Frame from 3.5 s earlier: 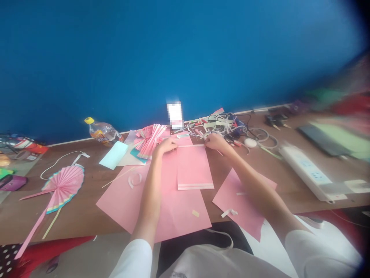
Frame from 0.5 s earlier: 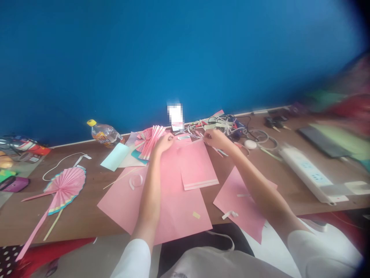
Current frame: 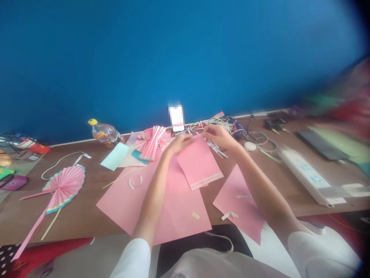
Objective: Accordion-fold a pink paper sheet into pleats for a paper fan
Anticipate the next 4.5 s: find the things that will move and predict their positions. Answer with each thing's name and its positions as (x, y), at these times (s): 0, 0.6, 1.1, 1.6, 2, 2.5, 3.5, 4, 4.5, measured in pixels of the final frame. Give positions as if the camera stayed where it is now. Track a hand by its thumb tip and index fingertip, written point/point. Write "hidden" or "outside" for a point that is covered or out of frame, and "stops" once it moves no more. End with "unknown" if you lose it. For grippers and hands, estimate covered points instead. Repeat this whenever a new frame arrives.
small pink paper sheet with taped edge: (199, 162) (194, 166) (193, 167) (192, 166) (191, 167) (190, 168) (187, 170) (188, 171) (196, 161)
left hand: (195, 139)/(191, 144) (195, 141)/(192, 148) (191, 143)/(192, 144) (192, 140)/(194, 142) (194, 141)/(193, 145) (196, 141)/(194, 145) (196, 140)/(194, 144) (193, 141)/(191, 144) (193, 133)/(196, 135)
right hand: (204, 134)/(205, 136) (207, 133)/(208, 130) (205, 136)/(203, 138) (205, 136)/(206, 138) (208, 137)/(208, 137) (201, 134)/(202, 139) (201, 143)/(199, 144) (206, 135)/(204, 136) (207, 131)/(209, 130)

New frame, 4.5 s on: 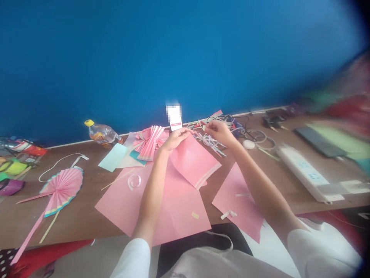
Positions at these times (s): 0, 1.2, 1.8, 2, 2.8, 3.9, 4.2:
small pink paper sheet with taped edge: (194, 161) (186, 173) (187, 172) (187, 172) (191, 170) (203, 160) (198, 162)
left hand: (191, 133)/(194, 134) (188, 147)/(190, 147) (188, 145)/(190, 145) (189, 145)/(190, 146) (193, 140)/(191, 141) (191, 142)/(190, 136) (188, 135)/(187, 140)
right hand: (205, 130)/(207, 129) (202, 145)/(201, 138) (203, 146)/(202, 147) (203, 145)/(202, 145) (194, 144)/(194, 139) (199, 132)/(200, 133) (197, 138)/(196, 140)

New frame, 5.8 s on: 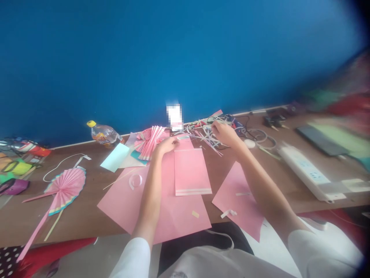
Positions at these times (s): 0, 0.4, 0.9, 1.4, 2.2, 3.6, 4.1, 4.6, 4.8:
white tape strip: (210, 130) (197, 131) (195, 130) (193, 129) (197, 125) (191, 127) (199, 123) (197, 131) (198, 132)
left hand: (179, 145)/(179, 146) (195, 137)/(195, 130) (190, 132)/(191, 131) (190, 131)/(190, 137) (191, 133)/(191, 142) (188, 126)/(189, 127) (194, 132)/(190, 131) (200, 137)/(196, 134) (201, 139)/(198, 135)
right hand: (214, 128)/(212, 129) (205, 129)/(205, 132) (201, 131)/(197, 128) (198, 135)/(194, 125) (197, 133)/(197, 119) (198, 137)/(205, 133) (205, 132)/(206, 128) (199, 131)/(196, 129) (199, 134)/(195, 131)

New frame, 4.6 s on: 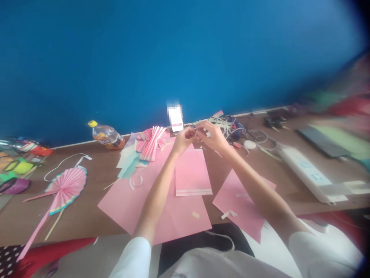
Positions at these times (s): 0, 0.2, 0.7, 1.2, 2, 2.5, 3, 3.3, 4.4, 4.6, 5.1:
white tape strip: (198, 131) (199, 132) (198, 134) (198, 134) (196, 132) (198, 128) (193, 131) (194, 131) (190, 150) stops
left hand: (201, 138)/(197, 135) (201, 140)/(199, 135) (201, 140)/(199, 137) (201, 140)/(199, 137) (200, 139)/(198, 136) (191, 133)/(193, 132) (189, 129)/(192, 130) (190, 130)/(192, 131) (178, 151)/(176, 152) (177, 153)/(175, 154) (177, 155)/(174, 154)
right hand: (200, 132)/(197, 129) (200, 134)/(196, 132) (202, 136)/(196, 135) (202, 136)/(196, 134) (200, 134)/(198, 133) (208, 123)/(208, 127) unknown

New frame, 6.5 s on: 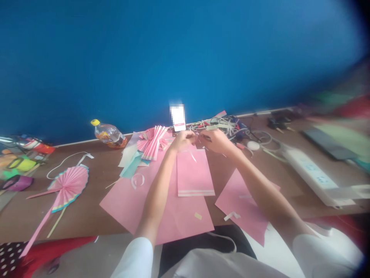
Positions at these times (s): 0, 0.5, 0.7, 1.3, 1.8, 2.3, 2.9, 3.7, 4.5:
white tape strip: (192, 154) (191, 160) (192, 161) (186, 128) (189, 136) (191, 145) (190, 151) (186, 151) (184, 150)
left hand: (200, 138)/(197, 142) (197, 134)/(189, 140) (198, 135)/(190, 140) (186, 132)/(190, 129) (186, 141)/(194, 128) (196, 149)/(202, 131) (199, 152)/(202, 137) (193, 151)/(194, 147) (189, 153)/(197, 138)
right hand: (202, 139)/(199, 140) (202, 137)/(199, 138) (202, 138)/(198, 139) (211, 130)/(208, 117) (210, 138)/(208, 138) (202, 131)/(201, 123) (199, 136)/(200, 127) (196, 138)/(197, 128) (199, 133)/(196, 134)

